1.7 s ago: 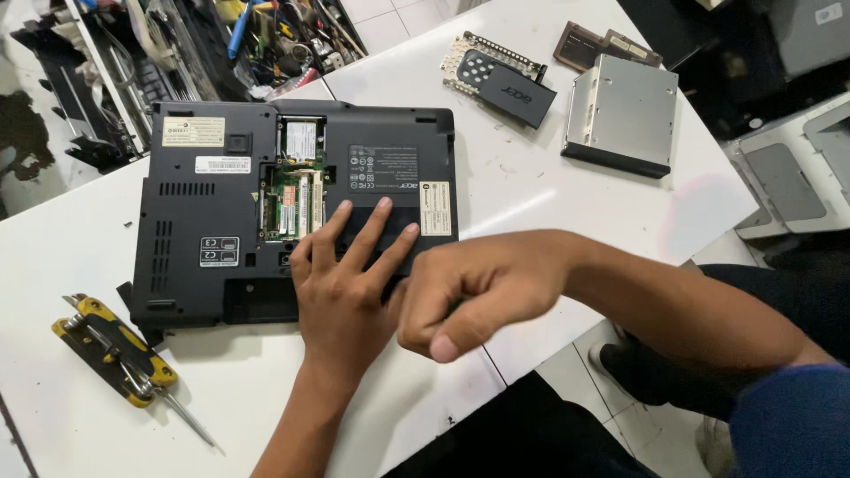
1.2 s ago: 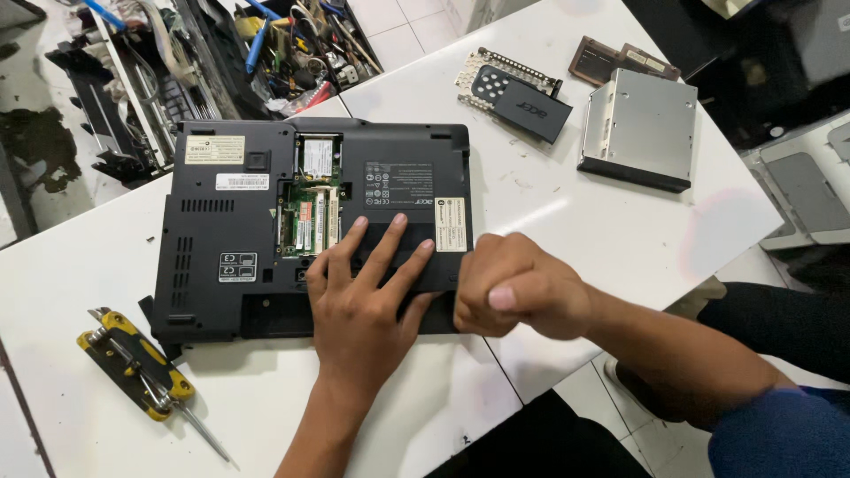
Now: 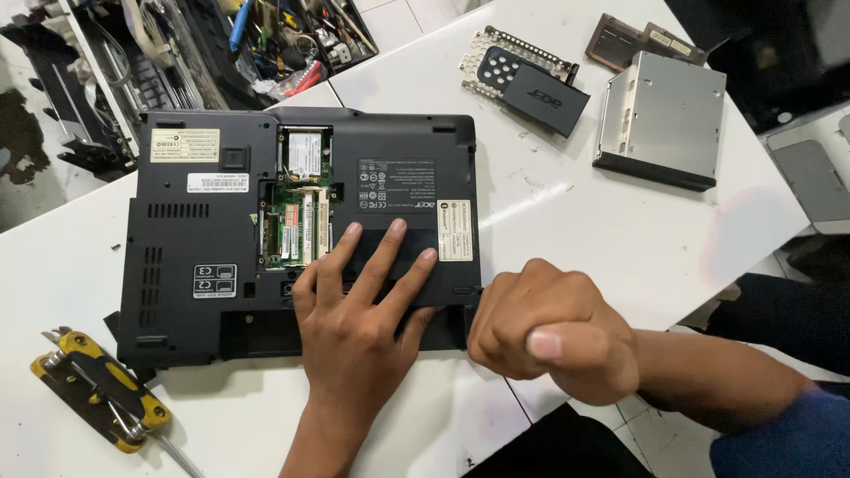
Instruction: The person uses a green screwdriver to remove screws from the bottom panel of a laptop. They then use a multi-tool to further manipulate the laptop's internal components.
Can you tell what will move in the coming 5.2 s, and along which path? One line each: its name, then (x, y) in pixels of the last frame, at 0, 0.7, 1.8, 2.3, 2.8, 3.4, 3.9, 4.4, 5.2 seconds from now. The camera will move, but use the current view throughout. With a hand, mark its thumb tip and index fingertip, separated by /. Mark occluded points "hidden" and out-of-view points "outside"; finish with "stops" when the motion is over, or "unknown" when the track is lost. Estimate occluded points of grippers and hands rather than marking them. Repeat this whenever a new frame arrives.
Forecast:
left hand: (430, 295)/(433, 256) (429, 364)/(440, 264) (545, 300)/(522, 303) (453, 269)/(446, 217) (469, 298)/(449, 216) (468, 295)/(445, 218) (460, 290)/(446, 219) (468, 292)/(446, 217) (471, 291)/(447, 217)
right hand: (522, 344)/(558, 357) (550, 388)/(501, 398) (503, 325)/(492, 290) (504, 367)/(543, 381) (533, 369)/(557, 391) (499, 374)/(538, 384) (475, 330)/(540, 332) (548, 353)/(540, 369) (579, 330)/(547, 339)

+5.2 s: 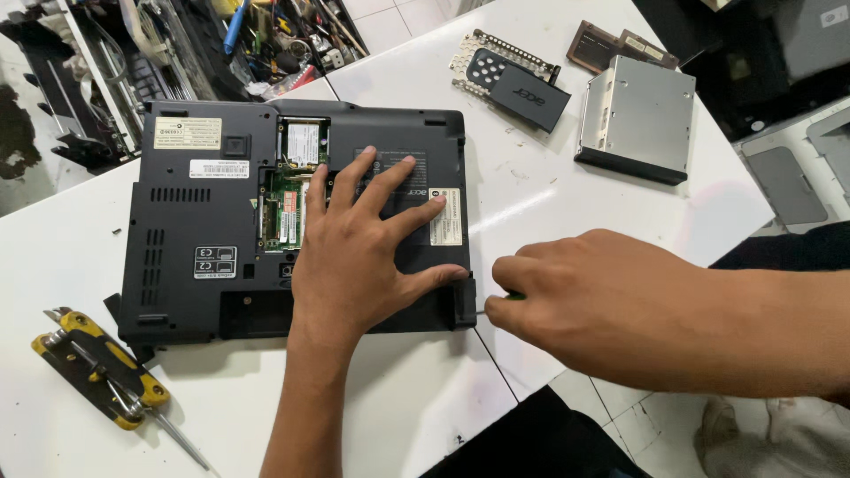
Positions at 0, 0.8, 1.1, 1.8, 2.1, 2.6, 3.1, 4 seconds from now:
left hand: (465, 272)/(443, 203) (462, 272)/(441, 205) (463, 273)/(438, 203) (463, 273)/(439, 202) (456, 266)/(441, 207) (463, 277)/(440, 206) (429, 300)/(446, 213) (436, 290)/(442, 220)
right hand: (565, 307)/(536, 316) (505, 330)/(512, 347) (500, 346)/(518, 345) (465, 373)/(482, 354) (517, 289)/(517, 314) (487, 369)/(522, 351) (510, 329)/(504, 333) (520, 300)/(534, 327)

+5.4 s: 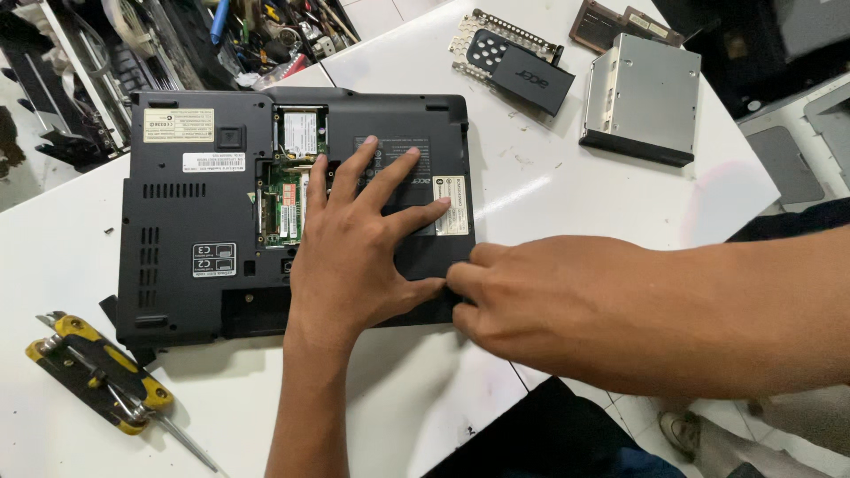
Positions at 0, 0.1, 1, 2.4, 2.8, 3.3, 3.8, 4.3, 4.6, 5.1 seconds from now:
green-handled screwdriver: hidden hidden hidden hidden (507, 289) (511, 230) (499, 179) stops
yellow and black folding multi-tool: (100, 373) (100, 373) (100, 373) (100, 373) (100, 373) (100, 373) (100, 373) (112, 362) (118, 368) (442, 180)
left hand: (436, 283)/(444, 211) (438, 281)/(443, 209) (443, 283)/(445, 210) (444, 282)/(447, 208) (436, 286)/(435, 209) (455, 286)/(423, 161) (459, 283)/(435, 199) (458, 253)/(444, 196) (456, 243)/(443, 193) (388, 193)/(372, 148)
right hand: (525, 324)/(522, 328) (502, 313)/(511, 326) (524, 315)/(527, 333) (515, 316)/(506, 320) (505, 311)/(511, 298) (524, 254)/(516, 210) (540, 205)/(535, 160) (134, 428)/(153, 419) (115, 444)/(101, 435) (447, 51)/(326, 75)

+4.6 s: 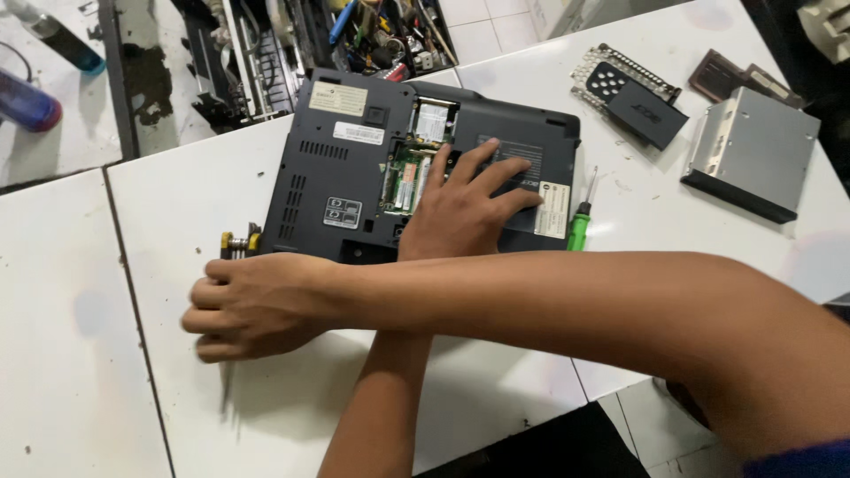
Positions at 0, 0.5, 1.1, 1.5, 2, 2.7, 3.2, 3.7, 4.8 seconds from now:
yellow and black folding multi-tool: (239, 285) (569, 167) (549, 220) (527, 183) (549, 189) (526, 197) (542, 216) (538, 209) (552, 191)
left hand: (529, 249)/(528, 200) (507, 177)/(502, 137) (523, 175)/(513, 170) (497, 161)/(486, 150) (555, 189)/(547, 184) (524, 186)/(511, 159) (507, 181)/(500, 176) (505, 177)/(478, 142) (597, 249)/(554, 174)
right hand: (225, 346)/(217, 336) (610, 60)/(499, 69) (545, 194)/(524, 185) (516, 196)/(501, 180) (538, 209)/(512, 183) (529, 210)/(507, 181) (552, 209)/(522, 216) (544, 204)/(529, 212) (569, 185)/(530, 192)

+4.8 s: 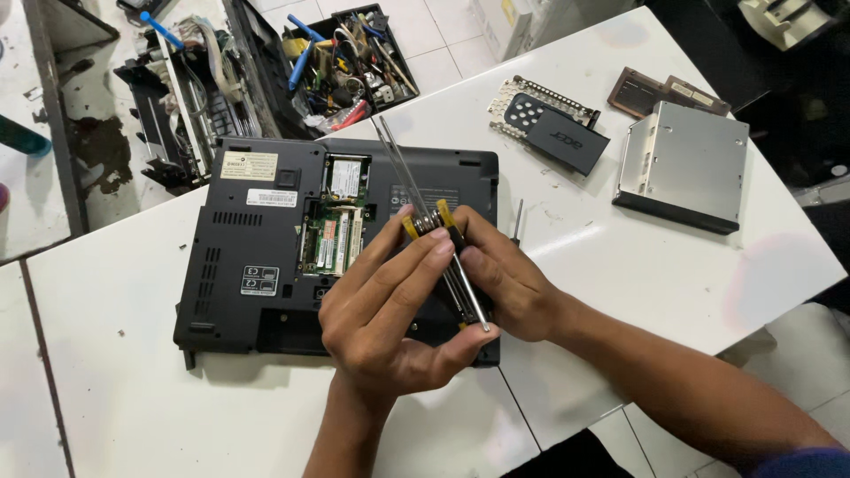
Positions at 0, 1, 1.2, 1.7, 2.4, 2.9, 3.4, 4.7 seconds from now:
left hand: (491, 328)/(445, 246) (463, 317)/(444, 247) (460, 313)/(445, 244) (469, 311)/(449, 243) (465, 331)/(439, 245) (453, 320)/(432, 262) (462, 291)/(443, 246) (472, 303)/(440, 263)
right hand: (467, 254)/(441, 256) (462, 256)/(444, 261) (462, 254)/(440, 259) (467, 253)/(448, 258) (456, 255)/(447, 259) (449, 266)/(438, 272) (450, 245)/(439, 265) (449, 257)/(427, 265)

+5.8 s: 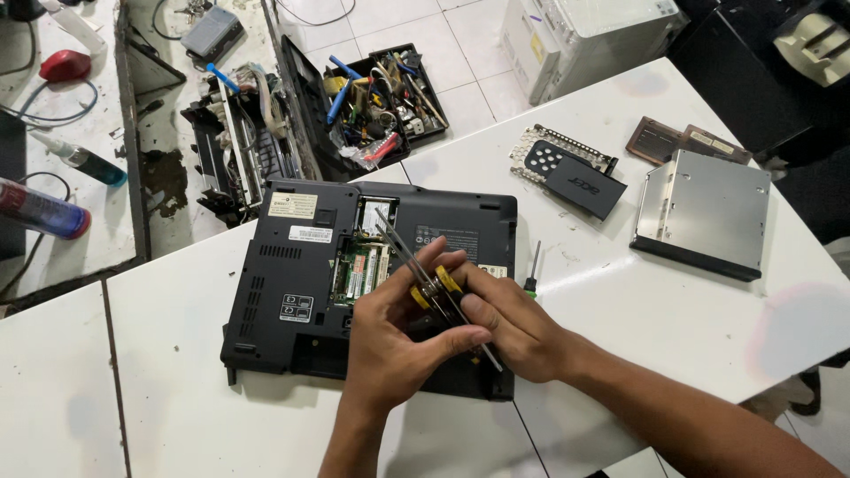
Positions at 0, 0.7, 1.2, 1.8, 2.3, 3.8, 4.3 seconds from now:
left hand: (486, 335)/(444, 240) (474, 318)/(414, 218) (470, 314)/(439, 250) (466, 306)/(457, 274) (421, 283)/(420, 250) (469, 353)/(446, 254) (488, 368)/(452, 284)
right hand: (464, 299)/(425, 293) (458, 318)/(426, 295) (459, 302)/(430, 295) (454, 286)/(442, 296) (459, 272)/(425, 269) (468, 267)/(449, 249) (473, 298)/(442, 255)

